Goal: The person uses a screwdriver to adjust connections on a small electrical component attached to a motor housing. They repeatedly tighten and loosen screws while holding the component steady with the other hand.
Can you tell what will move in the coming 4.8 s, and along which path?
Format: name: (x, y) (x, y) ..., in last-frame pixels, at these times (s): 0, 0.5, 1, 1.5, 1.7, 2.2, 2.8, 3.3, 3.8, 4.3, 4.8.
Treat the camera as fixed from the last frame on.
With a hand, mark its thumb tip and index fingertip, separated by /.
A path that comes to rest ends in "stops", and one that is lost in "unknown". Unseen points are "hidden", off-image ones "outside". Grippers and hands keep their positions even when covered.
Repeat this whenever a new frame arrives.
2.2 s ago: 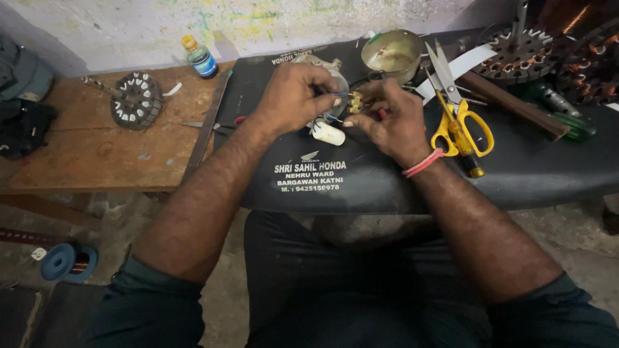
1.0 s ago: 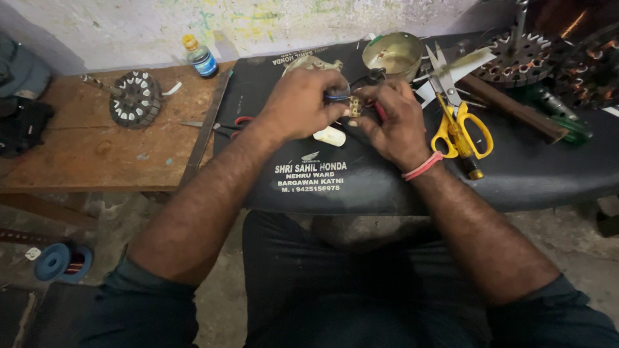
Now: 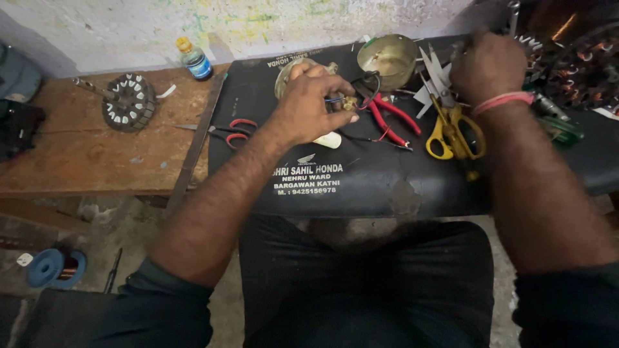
olive-handled screwdriver: (463, 48) (456, 32) (411, 90) (407, 105) (406, 105) (402, 103) (391, 98) (391, 99) stops
right hand: (459, 51)/(473, 48) (435, 55)/outside (403, 91)/(438, 71) (398, 108)/(436, 89) (395, 108)/(431, 91) (393, 107)/(427, 89) (390, 99)/(404, 94) (394, 101)/(406, 93) (389, 107)/(407, 72) (390, 108)/(406, 78) (382, 116)/(400, 77)

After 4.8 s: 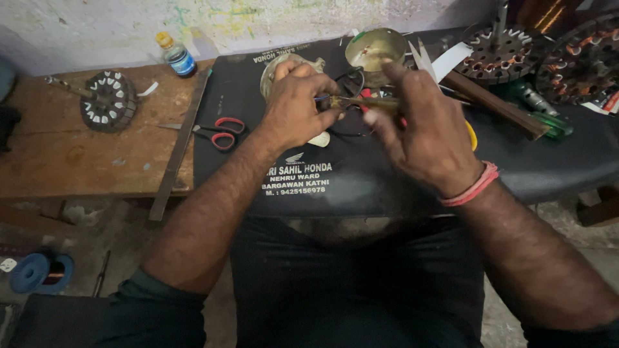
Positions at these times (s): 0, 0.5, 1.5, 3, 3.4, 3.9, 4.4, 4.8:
olive-handled screwdriver: (385, 102) (378, 102) (379, 102) hidden (421, 121) stops
left hand: (340, 118)/(335, 97) (341, 118)/(335, 97) (343, 118)/(337, 98) (345, 113)/(339, 89) (346, 113)/(338, 86) (321, 104)/(321, 91) (326, 103)/(323, 96) (327, 110)/(332, 87)
right hand: (373, 116)/(390, 77) (385, 96)/(393, 85) (378, 106)/(378, 94) (362, 131)/(374, 105) (341, 115)/(346, 90) (344, 120)/(348, 92) (344, 122)/(348, 97) (340, 124)/(349, 98)

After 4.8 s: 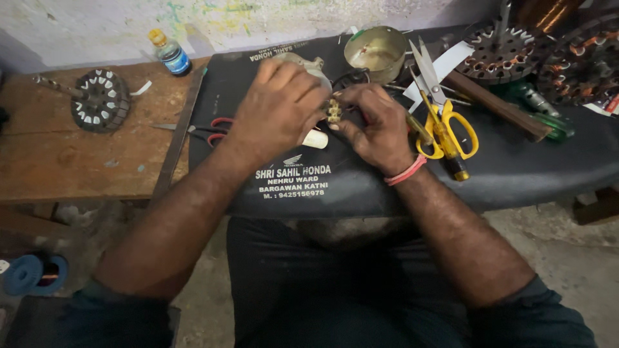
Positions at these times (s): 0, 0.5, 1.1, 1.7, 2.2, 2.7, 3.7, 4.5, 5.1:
small yellowish terminal block with wires: (334, 112) (334, 115) (336, 110) (334, 104) (332, 102) stops
olive-handled screwdriver: (417, 126) (417, 126) (417, 126) (417, 126) (407, 117) (421, 110) (369, 112) (371, 110) (368, 94)
left hand: (320, 114)/(325, 91) (322, 106)/(319, 97) (326, 114)/(332, 89) (335, 123)/(330, 98) (333, 120)/(328, 94) (333, 117)/(323, 92) stops
right hand: (334, 128)/(343, 102) (335, 128)/(343, 103) (337, 119)/(353, 89) (337, 123)/(346, 85) (401, 134)/(415, 119) (425, 117)/(432, 109) (390, 127)/(388, 115) (389, 118)/(390, 110) (379, 96)/(378, 79)

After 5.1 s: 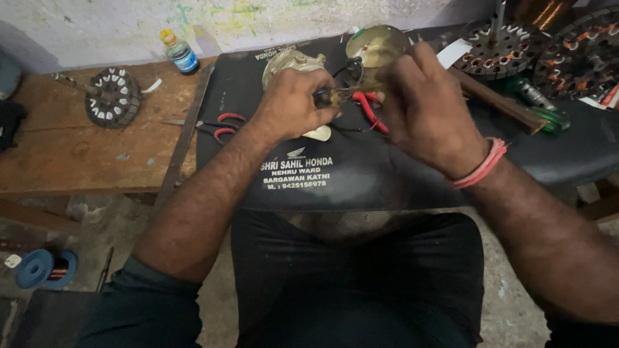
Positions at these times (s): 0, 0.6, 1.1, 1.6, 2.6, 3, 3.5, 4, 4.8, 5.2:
olive-handled screwdriver: (374, 87) (378, 95) (374, 98) (370, 96) (369, 97) (370, 100) (375, 94) (371, 98) (371, 99) (376, 96)
right hand: (385, 90)/(384, 73) (390, 103)/(392, 89) (382, 103)/(380, 92) (372, 106)/(373, 88) (386, 112)/(376, 107) (371, 101)/(388, 100) (388, 97)/(388, 87) (376, 107)/(384, 99) (380, 101)/(384, 94) (392, 103)/(393, 92)

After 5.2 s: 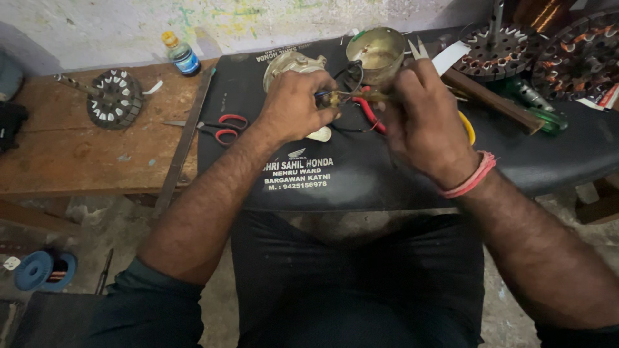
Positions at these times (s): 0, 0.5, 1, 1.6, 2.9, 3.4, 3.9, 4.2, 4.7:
right hand: (392, 104)/(394, 93) (387, 104)/(391, 95) (389, 103)/(392, 93) (373, 102)/(382, 95) (374, 100)/(380, 89) (389, 102)/(390, 92) (377, 96)/(383, 84) (378, 97)/(383, 89) (383, 106)/(388, 89)

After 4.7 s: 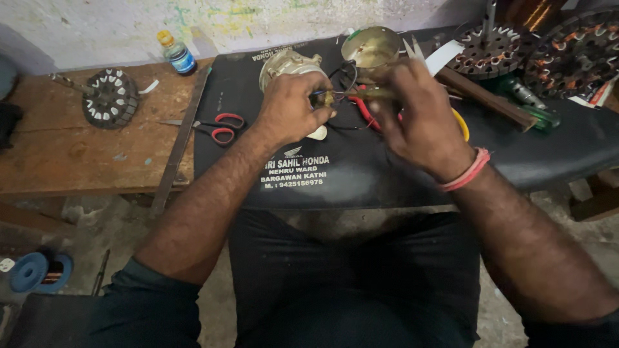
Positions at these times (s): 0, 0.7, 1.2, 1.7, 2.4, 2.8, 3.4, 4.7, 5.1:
olive-handled screwdriver: (375, 94) (367, 96) (368, 98) (360, 91) (357, 88) stops
white cylindrical capacitor: (318, 132) (318, 132) (310, 128) (302, 124) (298, 121) (297, 120) (300, 120) stops
left hand: (332, 110)/(327, 94) (333, 110)/(329, 92) (334, 112)/(327, 77) (357, 139)/(326, 112) (338, 96)/(329, 87) (337, 97)/(330, 86) (338, 95)/(332, 81) (339, 96)/(332, 84) (340, 93)/(337, 81)
right hand: (381, 105)/(386, 88) (377, 100)/(381, 88) (377, 102)/(382, 92) (369, 94)/(378, 86) (368, 101)/(373, 87) (368, 100)/(369, 86) (366, 94)/(365, 70) (370, 106)/(367, 78) (366, 87)/(374, 64)

